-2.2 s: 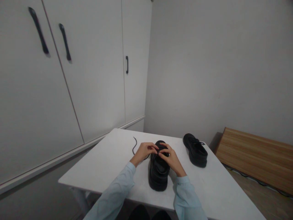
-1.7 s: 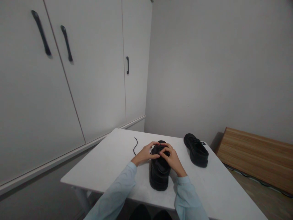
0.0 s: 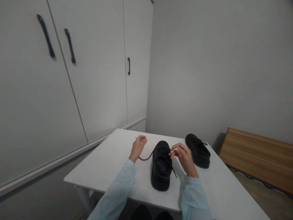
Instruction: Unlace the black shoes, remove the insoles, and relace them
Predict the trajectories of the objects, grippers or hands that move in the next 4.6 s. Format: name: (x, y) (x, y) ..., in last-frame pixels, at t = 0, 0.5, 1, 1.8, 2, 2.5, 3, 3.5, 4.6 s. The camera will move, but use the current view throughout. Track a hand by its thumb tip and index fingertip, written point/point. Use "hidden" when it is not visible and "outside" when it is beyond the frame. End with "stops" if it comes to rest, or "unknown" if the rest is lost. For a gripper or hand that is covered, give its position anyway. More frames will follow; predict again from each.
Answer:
black shoelace: (157, 152) (155, 152) (154, 152) (168, 149) (169, 149) stops
left hand: (147, 140)/(146, 139) (138, 146)/(135, 145) (143, 140)/(143, 141) (170, 140)/(169, 141) (170, 140)/(171, 141) (167, 146)/(167, 144) (168, 152)/(168, 150) (168, 151)/(168, 152) (167, 150)/(168, 151)
right hand: (176, 147)/(174, 150) (173, 147)/(172, 149) (170, 148)/(168, 148) (174, 145)/(174, 141) (175, 145)/(174, 144) (174, 146)/(174, 147) stops

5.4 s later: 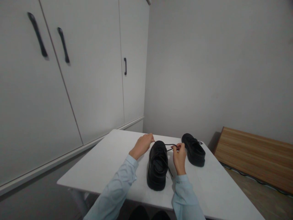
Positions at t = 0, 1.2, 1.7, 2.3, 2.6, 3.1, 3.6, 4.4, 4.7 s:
black shoelace: (163, 148) (154, 147) (152, 144) (155, 151) stops
left hand: (153, 140)/(153, 142) (151, 130)/(150, 131) (144, 122)/(144, 124) (152, 145)/(152, 146) (153, 149)/(153, 150) (155, 150)/(152, 151) (155, 151)/(151, 152) stops
right hand: (174, 146)/(176, 147) (165, 150)/(162, 149) (159, 151)/(160, 152) (159, 150)/(158, 152) (159, 150)/(157, 151) (158, 150)/(157, 152) (158, 151)/(156, 151) stops

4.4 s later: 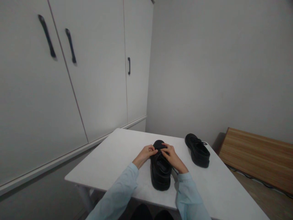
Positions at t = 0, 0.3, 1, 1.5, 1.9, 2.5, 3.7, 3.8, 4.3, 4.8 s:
black shoelace: (159, 151) (159, 151) (160, 150) (163, 149) (164, 149) stops
left hand: (158, 151)/(154, 152) (158, 150)/(154, 152) (160, 157)/(158, 144) (159, 155)/(157, 144) (159, 156)/(157, 144) (159, 156)/(157, 146) (163, 152)/(164, 152) stops
right hand: (162, 152)/(159, 151) (162, 152)/(159, 152) (163, 149)/(161, 150) (168, 145)/(165, 146) (177, 142)/(174, 143) (194, 143)/(192, 145) (168, 148)/(169, 152) (168, 148)/(169, 152) (166, 149)/(167, 149) (166, 149)/(166, 148)

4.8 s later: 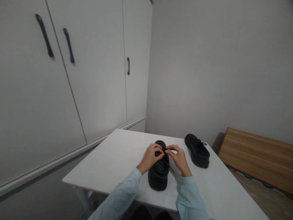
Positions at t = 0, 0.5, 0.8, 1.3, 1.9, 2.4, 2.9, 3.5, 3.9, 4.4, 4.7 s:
black shoelace: (164, 152) (161, 151) (161, 152) (159, 154) (159, 154) (159, 155) (160, 152) stops
left hand: (164, 154)/(164, 154) (157, 145)/(159, 147) (153, 143)/(154, 146) (146, 150)/(147, 155) (148, 153)/(147, 157) (151, 140)/(152, 143) (162, 144)/(158, 145) (159, 144)/(156, 147) (157, 144)/(155, 148) stops
right hand: (165, 150)/(166, 149) (163, 156)/(165, 145) (164, 157)/(165, 145) (164, 157)/(164, 146) (167, 149)/(165, 146) (169, 145)/(168, 146) (163, 146)/(166, 148) (165, 146)/(168, 148) (166, 147)/(169, 149) stops

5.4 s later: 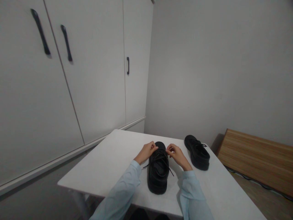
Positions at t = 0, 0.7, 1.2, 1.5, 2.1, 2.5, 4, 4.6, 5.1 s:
left hand: (158, 147)/(155, 150) (162, 150)/(160, 151) (161, 147)/(159, 150) (160, 145)/(157, 150) (161, 150)/(159, 150) (159, 146)/(156, 148) (155, 148)/(153, 151) (163, 151)/(161, 151) (162, 151)/(159, 152)

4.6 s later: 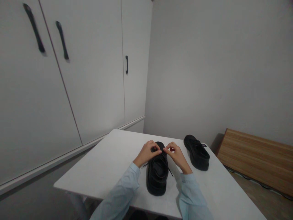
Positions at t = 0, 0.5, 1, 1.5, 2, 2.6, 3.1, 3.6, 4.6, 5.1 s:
black shoelace: (160, 155) (160, 154) (159, 154) (161, 155) (160, 153) (159, 154) (159, 154) (158, 156) (155, 155) (154, 155)
left hand: (162, 151)/(160, 151) (160, 151)/(158, 153) (156, 150)/(152, 152) (162, 153)/(159, 152) (161, 149)/(158, 151) (155, 151)/(151, 153) (152, 156)/(149, 157) (152, 157)/(147, 158) (154, 155)/(150, 156) (154, 155)/(150, 156)
right hand: (164, 148)/(166, 151) (163, 151)/(164, 153) (167, 152)/(169, 154) (162, 148)/(165, 152) (164, 147)/(167, 152) (167, 145)/(169, 153) (167, 148)/(170, 155) (166, 150)/(170, 156) (156, 163)/(155, 154) (157, 162)/(155, 157)

